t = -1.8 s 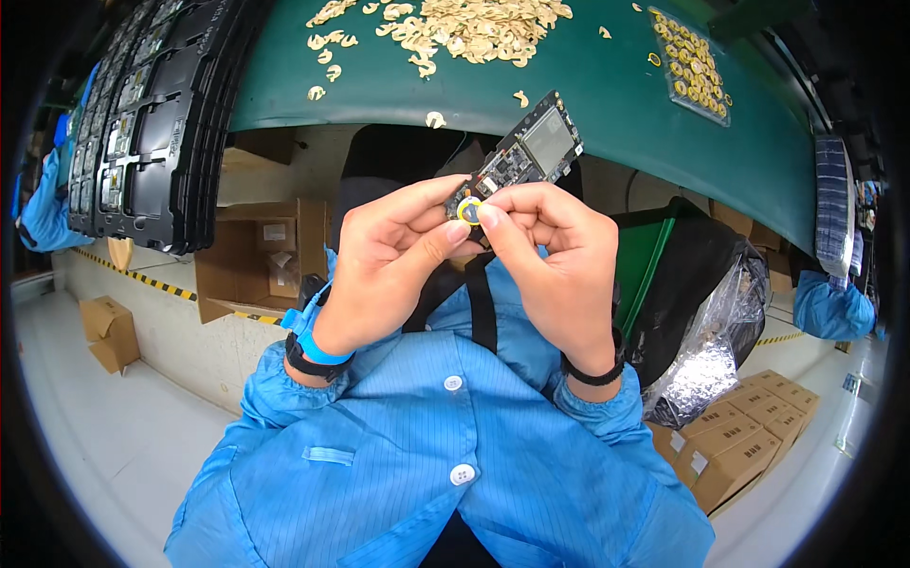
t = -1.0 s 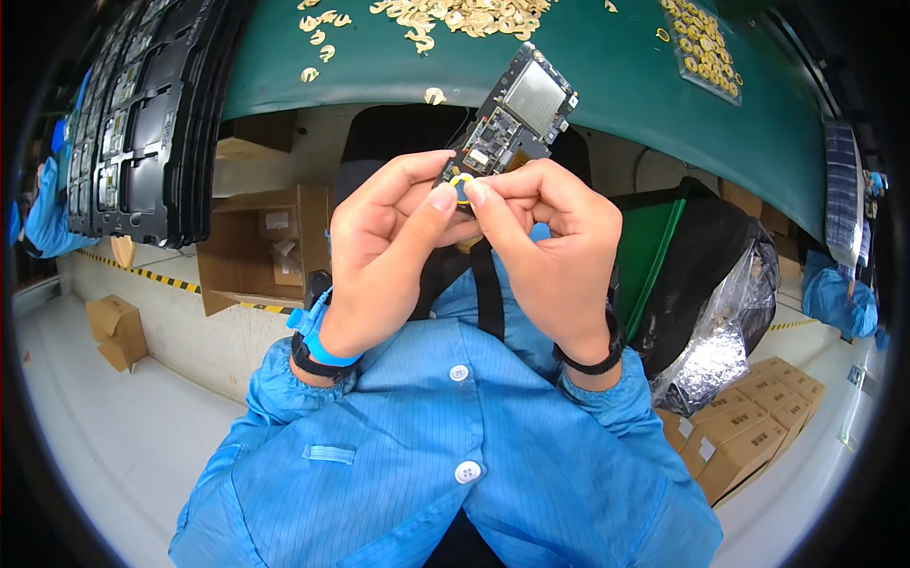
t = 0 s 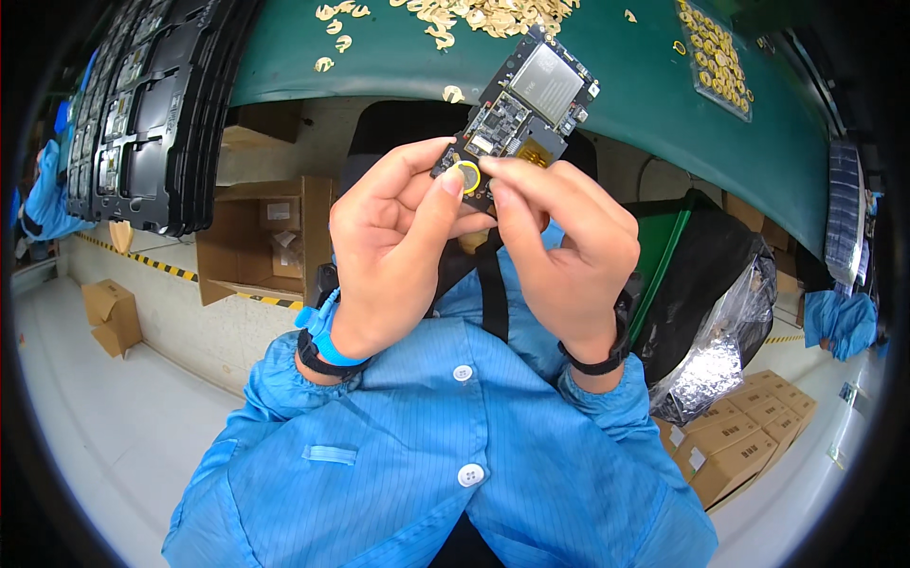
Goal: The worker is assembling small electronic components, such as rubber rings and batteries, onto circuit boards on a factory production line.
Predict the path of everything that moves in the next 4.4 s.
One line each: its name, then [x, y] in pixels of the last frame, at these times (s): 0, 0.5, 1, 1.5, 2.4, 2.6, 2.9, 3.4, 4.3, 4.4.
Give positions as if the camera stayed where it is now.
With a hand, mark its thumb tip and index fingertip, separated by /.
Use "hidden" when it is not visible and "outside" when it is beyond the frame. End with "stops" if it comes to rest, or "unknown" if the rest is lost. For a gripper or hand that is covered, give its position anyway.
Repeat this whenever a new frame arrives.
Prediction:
black circuit board: [518, 119] [535, 104] [662, 53] outside outside stops
yellow-rimmed coin battery: [465, 177] [503, 148] [678, 85] outside outside stops
black circuit board: hidden hidden hidden hidden [115, 160] [122, 160] [120, 165] [163, 98] [516, 218] [514, 210]
left hand: [451, 176]/[463, 139] [457, 171]/[463, 134] [438, 151]/[446, 131] [430, 169]/[445, 140] [126, 140]/[130, 121] [117, 171]/[123, 135] [114, 184]/[115, 148] [133, 113]/[128, 87] [466, 222]/[471, 209] [462, 223]/[467, 212]
right hand: [503, 188]/[501, 161] [505, 206]/[490, 168] [527, 160]/[542, 154] outside [625, 43]/[625, 30] [624, 45]/[625, 32] [623, 42]/[624, 29] [607, 53]/[603, 32] [560, 130]/[555, 118] [566, 95]/[564, 84]

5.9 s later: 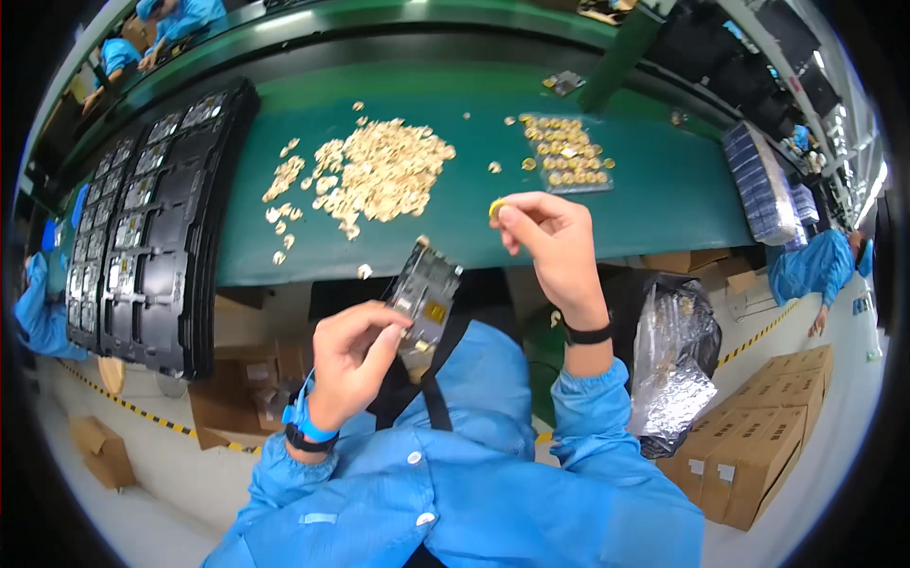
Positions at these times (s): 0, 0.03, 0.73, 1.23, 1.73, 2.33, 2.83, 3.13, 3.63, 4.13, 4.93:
black circuit board: [422, 295] [424, 296] [426, 300] [415, 295] [416, 287] [398, 308] [395, 293] [393, 288] [386, 281] [390, 270] [400, 266]
yellow-rimmed coin battery: [498, 210] [488, 224] [410, 320] [408, 317] [409, 312] [381, 306] [384, 300] [394, 298] [390, 301] [388, 311] [380, 312]
left hand: [395, 329]/[405, 325] [397, 325]/[407, 321] [406, 324]/[407, 323] [406, 322]/[410, 315] [405, 326]/[408, 315] [375, 313]/[388, 310] [378, 307]/[394, 299] [387, 308]/[393, 299] [382, 316]/[384, 302] [377, 320]/[381, 301] [365, 313]/[372, 282]
right hand: [506, 208]/[499, 203] [497, 221]/[489, 216] [426, 323]/[423, 313] [423, 328]/[425, 320] [419, 325]/[425, 316] [446, 163]/[451, 164] [400, 303]/[397, 293] [407, 308]/[411, 299] [401, 314]/[404, 302] [401, 313]/[402, 300] [392, 311]/[395, 308]

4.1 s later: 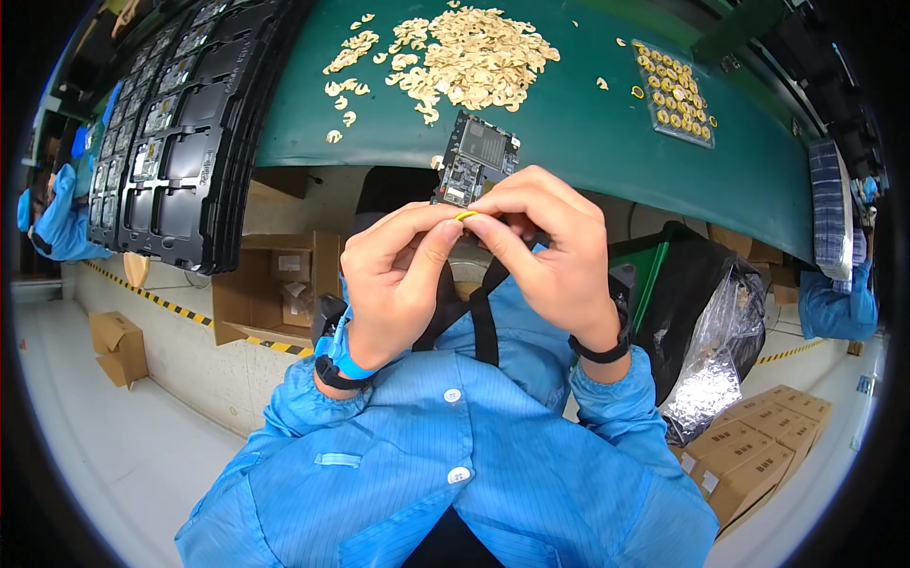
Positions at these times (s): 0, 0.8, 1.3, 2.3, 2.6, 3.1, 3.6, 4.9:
black circuit board: [475, 168] [463, 176] [448, 179] [437, 175] [425, 170] [430, 171] [462, 111] outside
yellow-rimmed coin battery: [465, 217] [425, 224] [411, 223] [397, 220] [386, 217] [392, 213] [424, 158] outside
left hand: [449, 225]/[458, 204] [435, 214]/[449, 178] [438, 215]/[440, 176] [426, 208]/[433, 172] [420, 210]/[422, 167] [419, 208]/[421, 166] [443, 188]/[443, 152] [444, 251]/[454, 237]
right hand: [482, 222]/[486, 206] [470, 217]/[475, 215] [463, 220]/[466, 208] [455, 218]/[460, 205] [461, 229]/[447, 199] [463, 236]/[448, 200] [491, 158]/[506, 150] [644, 71]/[647, 64]

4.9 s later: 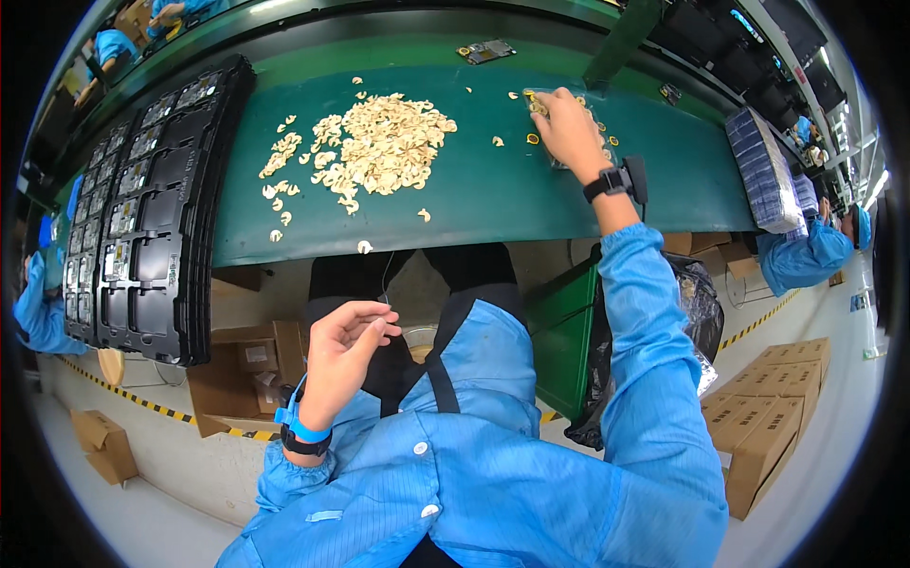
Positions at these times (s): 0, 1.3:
yellow-rimmed coin battery: [537, 105] [396, 277]
left hand: [382, 321]/[389, 308] [386, 282]/[400, 274]
right hand: [536, 114]/[538, 107] [425, 277]/[423, 262]

